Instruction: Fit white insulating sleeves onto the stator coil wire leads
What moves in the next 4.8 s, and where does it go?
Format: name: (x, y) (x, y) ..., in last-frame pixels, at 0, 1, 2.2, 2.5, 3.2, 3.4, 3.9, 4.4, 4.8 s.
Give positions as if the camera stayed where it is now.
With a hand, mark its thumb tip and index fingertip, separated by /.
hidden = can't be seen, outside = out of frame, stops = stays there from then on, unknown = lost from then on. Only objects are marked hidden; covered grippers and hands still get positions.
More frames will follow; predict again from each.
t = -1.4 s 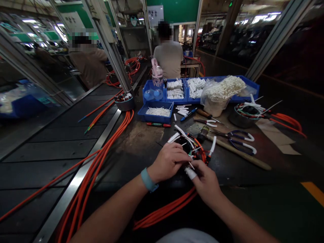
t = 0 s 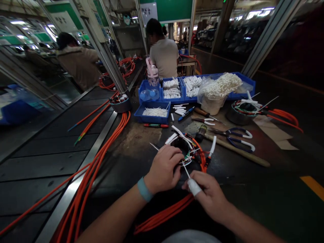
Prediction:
stator coil with orange cables: (181, 150) (177, 158) (180, 154) (178, 158) (178, 159) (178, 157) (178, 160) (170, 162) (172, 162)
white zip tie: (187, 172) hidden (168, 142) (164, 144) (156, 150) (155, 149) (156, 150) (153, 144) (152, 146)
left hand: (179, 169)/(185, 160) (152, 162)/(170, 152) (188, 176)/(182, 171) (186, 176)/(185, 166) (184, 181)/(185, 163) (186, 171)/(183, 170) (188, 192)/(186, 162) (171, 185)/(177, 173) (175, 180)/(181, 173)
right hand: (190, 181)/(187, 190) (176, 206)/(167, 202) (220, 163)/(214, 175) (216, 182)/(212, 195) (207, 181)/(203, 185) (211, 186)/(207, 202) (206, 170)/(199, 167) (191, 165)/(185, 169) (195, 163)/(188, 166)

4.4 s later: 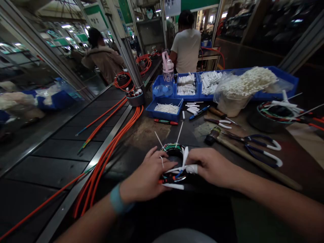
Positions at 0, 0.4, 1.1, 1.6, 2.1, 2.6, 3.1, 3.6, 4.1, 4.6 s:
left hand: (172, 184)/(179, 173) (176, 179)/(184, 174) (181, 185)/(187, 170) (180, 183)/(186, 175) (161, 190)/(163, 182) (157, 180)/(166, 174) (157, 187)/(162, 176) (159, 190)/(160, 197) (155, 184)/(159, 188) (153, 192)/(158, 196)
right hand: (195, 168)/(188, 171) (199, 167)/(191, 169) (199, 169)/(188, 167) (194, 162)/(194, 163) (204, 183)/(197, 177) (202, 168)/(191, 167) (194, 177)/(189, 173) (192, 171)/(179, 162) (190, 173)/(173, 160) (191, 172)/(177, 158)

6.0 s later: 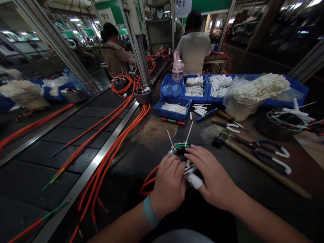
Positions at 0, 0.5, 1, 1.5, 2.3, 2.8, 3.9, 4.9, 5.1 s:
left hand: (184, 176)/(189, 167) (191, 175)/(186, 175) (172, 181)/(173, 167) (188, 183)/(187, 167) (180, 171)/(187, 169) (182, 172)/(189, 169) (187, 173)/(192, 167) stops
right hand: (192, 174)/(185, 158) (191, 167)/(189, 169) (189, 164)/(190, 167) (189, 165)/(189, 166) (246, 106)/(247, 100) (261, 97)/(258, 92) outside unknown

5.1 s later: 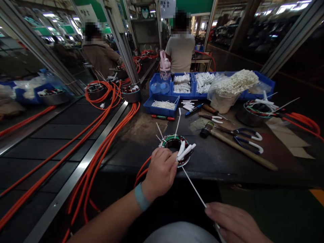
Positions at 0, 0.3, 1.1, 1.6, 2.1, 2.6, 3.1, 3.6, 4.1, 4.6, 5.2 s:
white zip tie: (160, 130) (160, 131) (160, 130) (160, 131) (159, 131) (160, 131) (160, 130) (160, 131) (154, 140) stops
white zip tie: (194, 188) (174, 149) (185, 167) (182, 164) (179, 162) (183, 174) (178, 160) (173, 147) (173, 143) (176, 146) (174, 144)
left hand: (177, 162)/(181, 156) (176, 163)/(179, 158) (176, 166)/(185, 158) (175, 165)/(184, 157) (179, 166)/(178, 163) (179, 165)/(177, 164) (185, 173)/(178, 161) (175, 182)/(174, 156) (179, 166)/(181, 154) (177, 163)/(178, 149) (179, 164)/(179, 153)
right hand: (220, 220)/(203, 208) (188, 171)/(180, 167) (188, 175)/(190, 170) (184, 167)/(184, 168) (177, 153)/(179, 154) (182, 163)/(182, 166) (176, 149)/(178, 153) (164, 188)/(162, 183) (195, 171)/(198, 179) (235, 98)/(234, 93) (227, 190)/(223, 187)

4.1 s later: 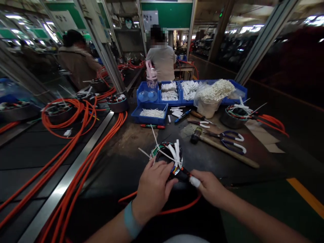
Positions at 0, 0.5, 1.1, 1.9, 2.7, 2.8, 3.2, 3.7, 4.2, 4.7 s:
white zip tie: hidden hidden (196, 173) (189, 186) (180, 174) (179, 174) (181, 177) (185, 172) (170, 169) hidden
left hand: (174, 179)/(175, 165) (172, 176)/(171, 161) (173, 177)/(173, 165) (175, 179)/(173, 161) (176, 177)/(179, 169) (176, 177)/(179, 169) (175, 179)/(176, 167) (176, 179)/(175, 172) (178, 179)/(174, 173) (182, 180)/(175, 172)
right hand: (190, 182)/(194, 189) (218, 105)/(217, 101) (222, 200)/(218, 198) (206, 206)/(198, 205) (185, 179)/(185, 178) (184, 176)/(183, 175) (181, 187)/(188, 189) (181, 178)/(176, 169) (169, 161)/(173, 165) (175, 214)/(172, 220)

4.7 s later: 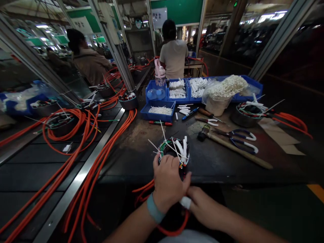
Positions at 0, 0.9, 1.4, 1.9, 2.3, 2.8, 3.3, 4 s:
stator coil with orange cables: (173, 155) (170, 161) (171, 162) (171, 161) (171, 162) (171, 161) (169, 163) (166, 156)
left hand: (188, 173)/(181, 165) (172, 185)/(174, 161) (169, 168)/(177, 164) (171, 169)/(173, 168) (173, 171)/(170, 169) (175, 172)/(169, 169) (180, 177)/(173, 168) (172, 171)/(173, 167)
right hand: (180, 203)/(177, 208) (187, 172)/(181, 167) (184, 160)/(180, 160) (182, 159)/(179, 160) (181, 155)/(178, 158) (184, 161)/(181, 162) (183, 163)/(177, 159) (178, 154)/(179, 154)

